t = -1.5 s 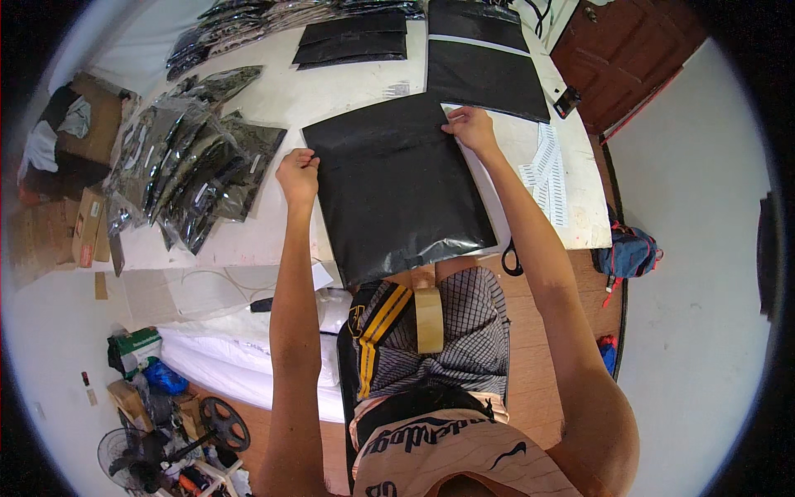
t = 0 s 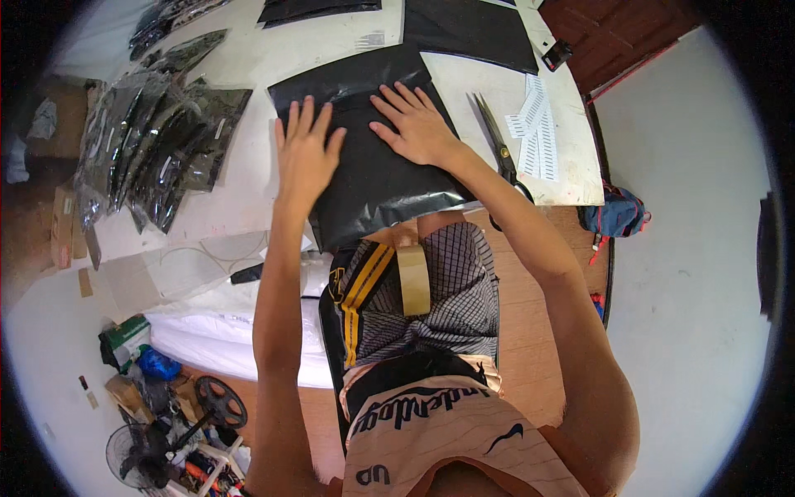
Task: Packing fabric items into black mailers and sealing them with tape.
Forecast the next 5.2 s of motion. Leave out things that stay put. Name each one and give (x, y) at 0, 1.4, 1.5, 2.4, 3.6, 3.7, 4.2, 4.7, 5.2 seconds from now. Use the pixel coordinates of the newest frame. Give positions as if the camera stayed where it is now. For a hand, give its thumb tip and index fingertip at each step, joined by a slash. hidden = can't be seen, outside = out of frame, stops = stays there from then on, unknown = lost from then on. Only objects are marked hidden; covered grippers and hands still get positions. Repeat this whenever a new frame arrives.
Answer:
left hand: (343, 133)/(331, 110) (284, 113)/(276, 104) (276, 112)/(269, 101) (286, 101)/(281, 115) (292, 118)/(289, 109) (291, 119)/(288, 108) (283, 131)/(278, 128) (278, 158)/(297, 142) (283, 170)/(298, 149)
right hand: (374, 127)/(376, 95) (423, 69)/(437, 72) (428, 67)/(448, 72) (427, 73)/(438, 72) (430, 82)/(431, 80) (429, 83)/(432, 80) (435, 90)/(429, 77) (453, 133)/(446, 120) (406, 92)/(409, 84)

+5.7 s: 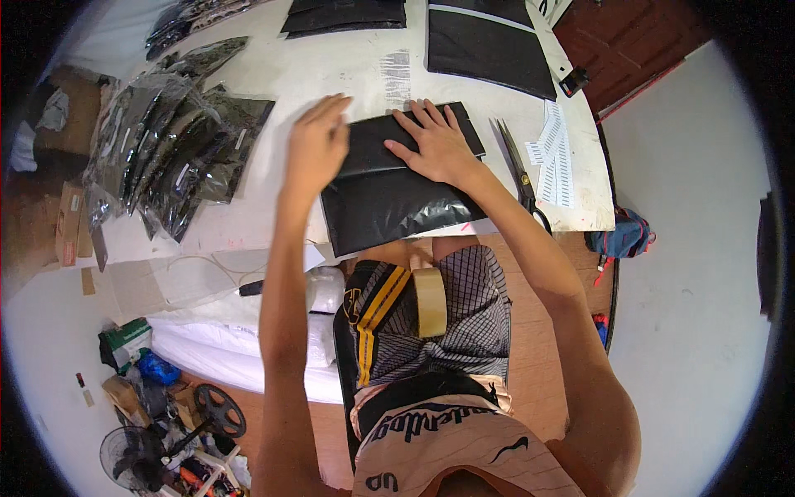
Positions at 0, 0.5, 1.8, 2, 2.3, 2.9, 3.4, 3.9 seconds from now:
left hand: (344, 128)/(351, 112) (385, 139)/(369, 114) (386, 141)/(367, 114) (386, 140)/(362, 114) (365, 137)/(335, 117) (394, 158)/(384, 129) (383, 155)/(361, 127) (331, 191)/(330, 170)
right hand: (391, 144)/(401, 110) (401, 145)/(399, 112) (399, 147)/(401, 112) (400, 146)/(403, 110) (405, 143)/(404, 113) (401, 153)/(402, 119) (417, 140)/(422, 109) (474, 158)/(458, 142)

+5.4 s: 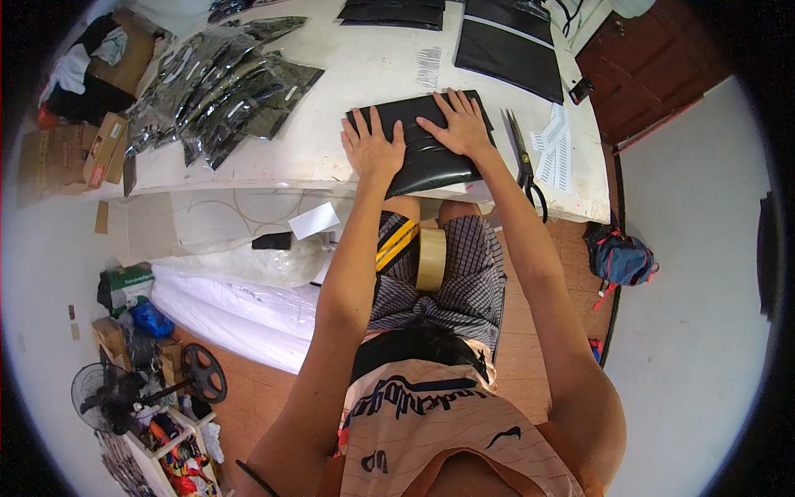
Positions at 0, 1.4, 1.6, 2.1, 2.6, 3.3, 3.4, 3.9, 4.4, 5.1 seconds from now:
left hand: (399, 123)/(369, 106) (398, 247)/(397, 242) (398, 243)/(397, 239) (398, 244)/(397, 238) (432, 270)/(422, 267) (427, 295)/(425, 278) (428, 296)/(426, 277) (426, 296)/(428, 275) (430, 292)/(429, 272) (435, 283)/(430, 268)
right hand: (419, 122)/(438, 92) (426, 227)/(434, 232) (430, 229)/(435, 233) (431, 251)/(432, 245) (422, 230)/(427, 231) (438, 296)/(438, 271) (438, 294)/(439, 270) (441, 286)/(444, 269) (453, 266)/(448, 254) (449, 259)/(450, 251)

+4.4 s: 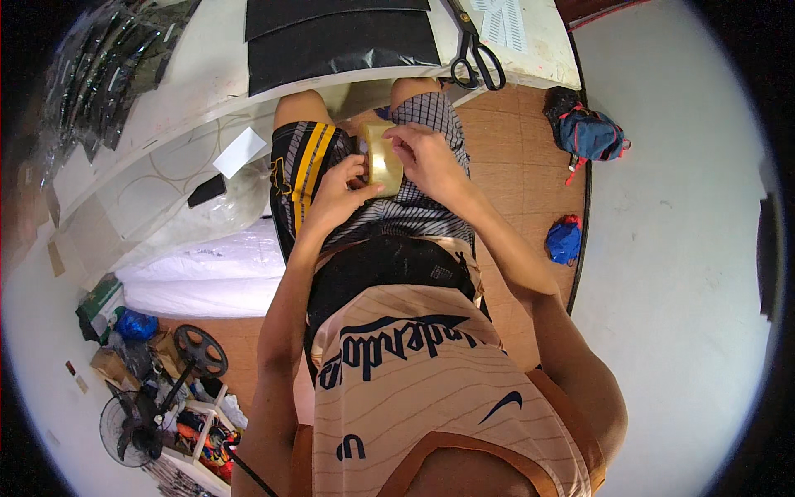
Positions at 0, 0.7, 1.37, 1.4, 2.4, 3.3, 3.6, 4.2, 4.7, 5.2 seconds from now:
large black-handled scissors: (467, 25) (467, 25) (467, 25) (467, 25) (467, 25) (467, 25) (467, 25) (467, 28) (471, 41) (481, 138)
left hand: (380, 188)/(374, 166) (383, 177)/(374, 162) (376, 162)/(369, 151) (376, 162)/(369, 151) (369, 154)/(360, 146) (376, 169)/(363, 168) (373, 163)/(349, 148) (377, 119)/(375, 109) (378, 121)/(380, 110) (366, 99)/(372, 90)
right hand: (399, 153)/(389, 140) (393, 146)/(391, 137) (391, 138)/(388, 120) (391, 139)/(388, 121) (392, 134)/(394, 128) (400, 127)/(402, 121) (400, 121)/(401, 114) (465, 57)/(478, 48) (474, 76)/(487, 72) (496, 187)/(514, 152)

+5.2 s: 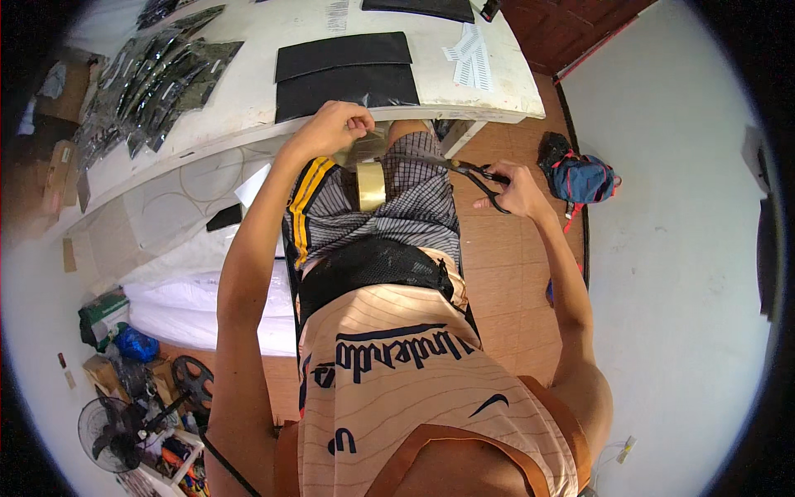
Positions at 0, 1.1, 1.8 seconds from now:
large black-handled scissors: (460, 165) (433, 150) (454, 160)
left hand: (363, 132)/(368, 126) (365, 134)/(372, 127) (342, 125)/(346, 118)
right hand: (475, 206)/(490, 176) (462, 185)/(467, 160) (475, 195)/(484, 171)

